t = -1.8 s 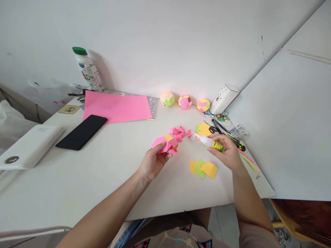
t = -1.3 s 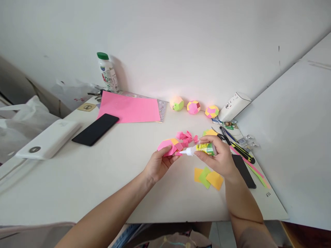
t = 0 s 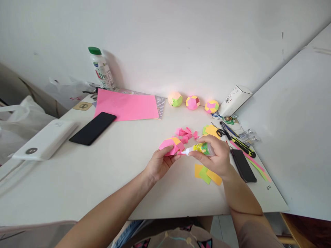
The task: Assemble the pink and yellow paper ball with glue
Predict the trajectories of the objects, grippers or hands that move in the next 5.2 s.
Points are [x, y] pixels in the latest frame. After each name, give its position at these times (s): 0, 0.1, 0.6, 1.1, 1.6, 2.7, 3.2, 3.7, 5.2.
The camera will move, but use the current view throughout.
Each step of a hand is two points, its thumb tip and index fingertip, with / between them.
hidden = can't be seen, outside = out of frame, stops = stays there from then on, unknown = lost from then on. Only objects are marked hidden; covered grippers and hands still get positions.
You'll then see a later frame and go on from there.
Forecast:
pink and yellow unfinished paper ball: [172, 147] [172, 147] [172, 147] [172, 146] [172, 146] [172, 145] [174, 146] [176, 148] [183, 151]
glue bottle with yellow-green label: [200, 149] [199, 149] [203, 148] [201, 148] [201, 149] [214, 146] [211, 158] [217, 161] [217, 161]
left hand: [174, 146]/[177, 145] [174, 146]/[177, 145] [175, 146]/[177, 146] [174, 145]/[177, 145] [175, 145]/[177, 146] [172, 143]/[176, 142] [171, 144]/[174, 144] [173, 146]/[177, 145] [181, 153]/[185, 152]
right hand: [189, 152]/[197, 143] [189, 152]/[197, 144] [189, 152]/[196, 145] [189, 151]/[196, 145] [190, 150]/[198, 146] [207, 140]/[211, 138] [210, 160]/[211, 155] [206, 155]/[207, 153] [193, 161]/[190, 162]

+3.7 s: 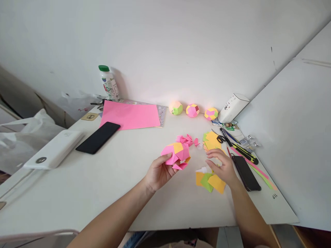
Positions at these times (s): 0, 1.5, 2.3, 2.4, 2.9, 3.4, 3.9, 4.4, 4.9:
pink and yellow unfinished paper ball: [176, 156] [183, 158] [183, 159] [182, 159] [183, 159] [182, 159] [182, 159] [182, 158] [185, 158]
left hand: [173, 153]/[177, 152] [181, 160]/[185, 159] [181, 161]/[186, 158] [181, 161]/[185, 159] [182, 162]/[186, 160] [182, 162]/[187, 162] [182, 162]/[187, 163] [182, 161]/[185, 168] [187, 167]/[192, 167]
right hand: [207, 162]/[207, 160] [193, 168]/[190, 169] [193, 167]/[192, 168] [193, 167]/[192, 168] [192, 165]/[190, 165] [189, 168]/[190, 169] [190, 167]/[190, 170] [191, 168]/[195, 165] [195, 166]/[200, 163]

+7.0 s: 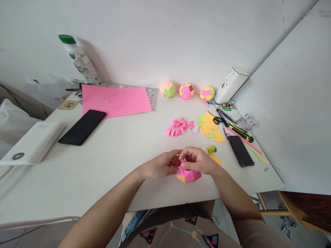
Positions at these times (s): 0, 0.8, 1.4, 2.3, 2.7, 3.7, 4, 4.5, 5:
pink and yellow unfinished paper ball: [187, 171] [183, 155] [181, 155] [182, 155] [182, 155] [182, 156] [182, 156] [182, 159] [181, 161]
left hand: [181, 173]/[190, 159] [180, 154]/[180, 142] [180, 152]/[177, 142] [181, 152]/[177, 142] [181, 152]/[178, 142] [181, 153]/[179, 142] [181, 153]/[180, 142] stops
right hand: [182, 166]/[181, 160] [184, 153]/[187, 155] [185, 150]/[187, 150] [185, 148]/[189, 150] [186, 149]/[189, 150] [187, 150]/[190, 151] [187, 150]/[190, 151] [185, 152]/[188, 151] [187, 154]/[184, 154]

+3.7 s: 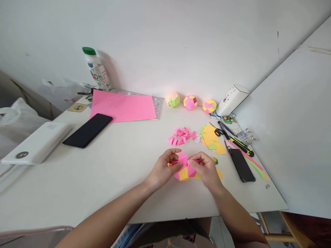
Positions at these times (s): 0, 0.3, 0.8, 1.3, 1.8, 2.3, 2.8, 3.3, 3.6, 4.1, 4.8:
pink and yellow unfinished paper ball: [184, 167] [184, 167] [184, 170] [184, 172] [183, 169] [183, 170] [183, 175] [185, 163] [185, 166] [186, 170] [187, 173]
left hand: [183, 163]/[181, 152] [183, 164]/[182, 152] [185, 163]/[184, 153] [186, 163]/[185, 153] [183, 157]/[183, 150] [183, 160]/[186, 153] [187, 163]/[188, 157] [192, 181]/[183, 144] [190, 174]/[183, 147] [190, 175]/[185, 150] [191, 182]/[187, 151]
right hand: [189, 161]/[192, 162] [189, 161]/[192, 162] [188, 163]/[190, 162] [190, 164]/[186, 164] [189, 165]/[191, 168] [188, 166]/[190, 169] [188, 165]/[188, 170] [190, 157]/[190, 164] [186, 160]/[188, 166] [184, 164]/[185, 165] [183, 165]/[184, 168]

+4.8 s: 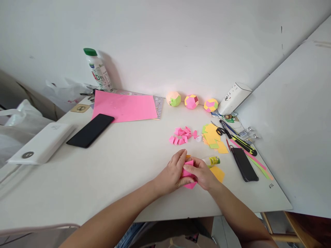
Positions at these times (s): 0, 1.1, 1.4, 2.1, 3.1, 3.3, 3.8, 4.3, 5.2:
pink and yellow unfinished paper ball: [188, 172] [189, 168] [190, 171] [185, 174] [183, 172] [183, 166] [183, 186] [184, 180] [164, 152]
glue bottle with yellow-green label: [212, 161] [212, 161] [212, 161] [212, 161] [212, 161] [211, 161] [208, 162] [213, 144] [219, 149]
left hand: [193, 181]/[188, 150] [189, 166]/[186, 148] [183, 156]/[185, 151] [181, 149]/[191, 160] [188, 165]/[183, 170] [186, 161]/[184, 165] [188, 179]/[183, 181] [189, 172]/[186, 172] [161, 140]/[161, 141]
right hand: [185, 165]/[185, 167] [200, 152]/[185, 156] [202, 151]/[186, 154] [199, 156]/[187, 152] [187, 164]/[189, 165] [192, 151]/[189, 155] [209, 167]/[203, 157] [211, 146]/[211, 138] [218, 151]/[221, 147]

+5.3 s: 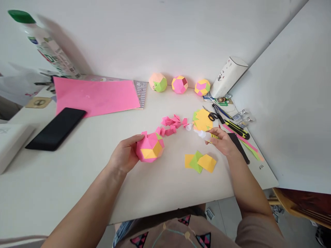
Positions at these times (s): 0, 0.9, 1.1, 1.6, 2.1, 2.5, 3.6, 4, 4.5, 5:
pink and yellow unfinished paper ball: [150, 147] [161, 160] [162, 163] [160, 162] [162, 165] [163, 165] [163, 165] [165, 168] stops
glue bottle with yellow-green label: [209, 136] [203, 132] [198, 125] [176, 138] [176, 144] [175, 146] [177, 142] [178, 145] [178, 150] [178, 150]
left hand: [145, 135]/[145, 138] [160, 149]/[157, 155] [163, 150]/[161, 157] [161, 148]/[160, 155] [165, 150]/[162, 159] [166, 152]/[164, 159] [164, 151]/[163, 159] [166, 153]/[163, 160] stops
right hand: [210, 140]/[211, 135] [209, 127]/[203, 125] [201, 129]/[203, 117] [174, 145]/[180, 126] [169, 155]/[176, 133] [165, 158]/[174, 137] [168, 152]/[174, 139] [165, 164]/[176, 144] [163, 170]/[174, 149] [162, 169]/[177, 150]

